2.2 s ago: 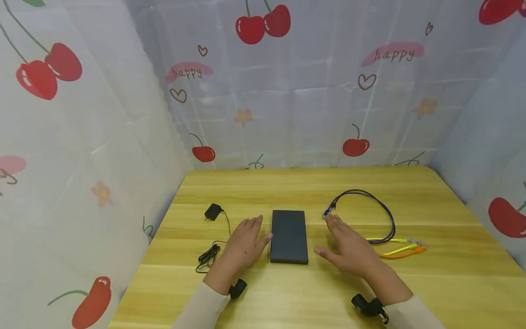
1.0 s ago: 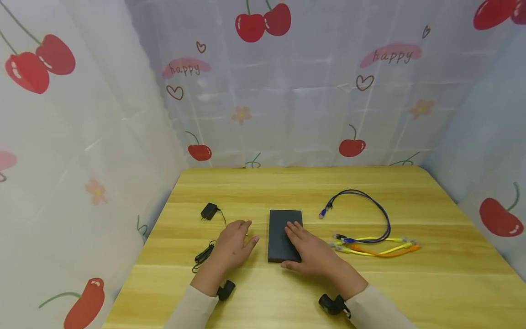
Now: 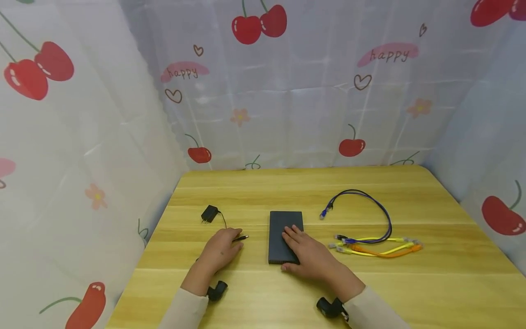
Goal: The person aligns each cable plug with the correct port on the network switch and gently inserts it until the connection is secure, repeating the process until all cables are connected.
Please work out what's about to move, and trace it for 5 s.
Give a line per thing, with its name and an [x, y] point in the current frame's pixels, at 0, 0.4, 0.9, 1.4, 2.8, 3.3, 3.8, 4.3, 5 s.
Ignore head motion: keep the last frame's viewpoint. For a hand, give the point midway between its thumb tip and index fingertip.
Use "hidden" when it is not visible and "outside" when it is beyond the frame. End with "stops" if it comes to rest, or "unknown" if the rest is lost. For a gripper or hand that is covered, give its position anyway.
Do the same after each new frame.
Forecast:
black power adapter with cord: [210, 214] [210, 214] [210, 214] [211, 214] [214, 215] [216, 216] [216, 217] [217, 217] [221, 219]
left hand: [245, 237] [245, 239] [248, 239] [248, 239] [250, 238] [252, 241] [254, 242] [255, 243] [260, 244]

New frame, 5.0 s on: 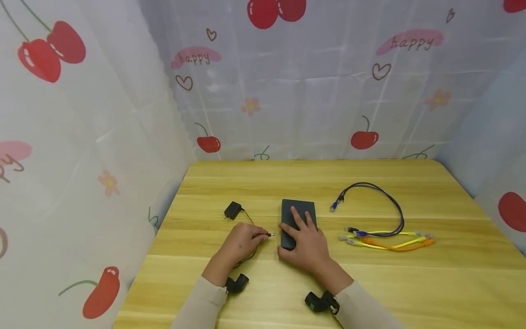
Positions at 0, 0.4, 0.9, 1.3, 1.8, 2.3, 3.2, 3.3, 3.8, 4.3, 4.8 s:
left hand: [271, 236] [275, 237] [276, 238] [277, 240] [279, 241] [277, 242] [293, 230] [296, 230] [310, 233] [313, 235] [315, 236]
right hand: [281, 235] [281, 232] [280, 234] [278, 235] [277, 236] [276, 237] [312, 243] [318, 243] [343, 244] [359, 245] [362, 243]

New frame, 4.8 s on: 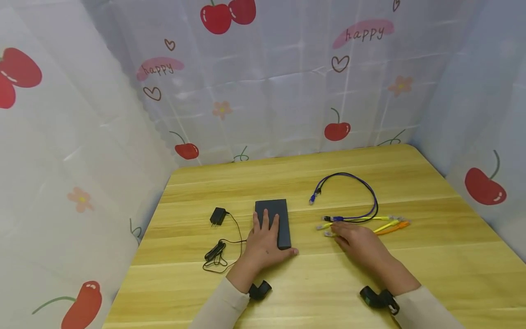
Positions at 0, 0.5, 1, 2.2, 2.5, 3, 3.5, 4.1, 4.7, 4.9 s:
yellow ethernet cable: [376, 231] [374, 231] [372, 230] [351, 229] [344, 232] [336, 234] [333, 235] [328, 236] [327, 237] [322, 239]
right hand: [335, 233] [332, 233] [331, 230] [310, 231] [303, 236] [297, 241] [294, 243] [293, 242] [293, 242] [301, 237]

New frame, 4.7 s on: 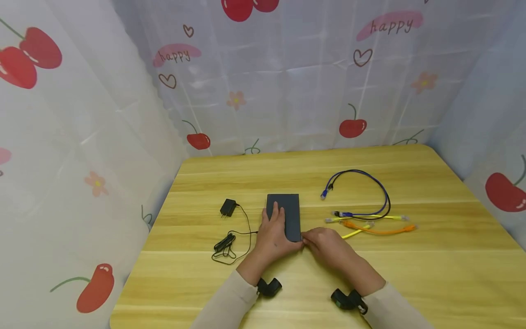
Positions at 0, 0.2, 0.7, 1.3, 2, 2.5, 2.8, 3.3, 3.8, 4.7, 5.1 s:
orange ethernet cable: [379, 233] [379, 233] [379, 233] [392, 234] [390, 231] [388, 230] [377, 227] [357, 227] [350, 227] [348, 234] [348, 234]
right hand: [304, 238] [313, 234] [344, 223] [349, 226] [350, 219] [345, 222] [336, 226] [320, 228] [312, 229] [310, 231] [310, 234]

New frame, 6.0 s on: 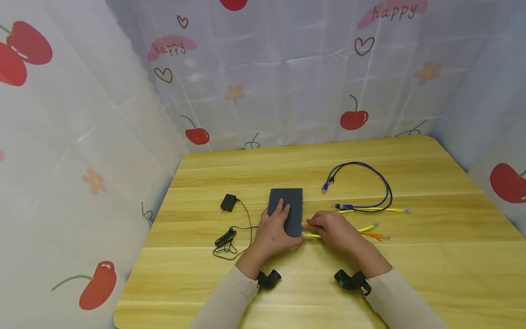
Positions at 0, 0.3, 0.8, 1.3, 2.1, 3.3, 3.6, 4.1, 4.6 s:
orange ethernet cable: [349, 229] [348, 227] [346, 233] [329, 232] stops
yellow ethernet cable: [369, 209] [369, 209] [369, 209] [369, 209] [369, 211] [369, 212] [366, 214] [366, 219] [362, 218]
right hand: [310, 226] [309, 227] [306, 228] [334, 217] [345, 213] [339, 212] [334, 214] [332, 212] [329, 213]

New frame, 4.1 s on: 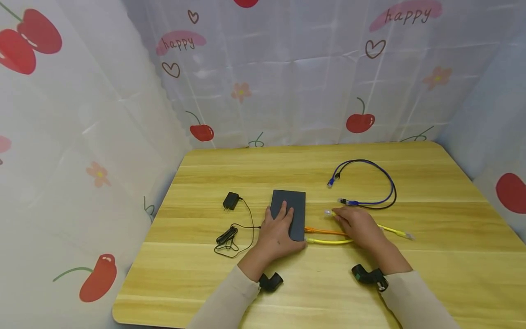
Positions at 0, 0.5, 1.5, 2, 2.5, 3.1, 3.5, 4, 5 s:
yellow ethernet cable: [370, 223] [366, 223] [354, 223] [353, 223] [352, 224] [349, 222] [348, 224] stops
right hand: [336, 215] [332, 216] [321, 220] [320, 219] [320, 223] [317, 221] [315, 222] stops

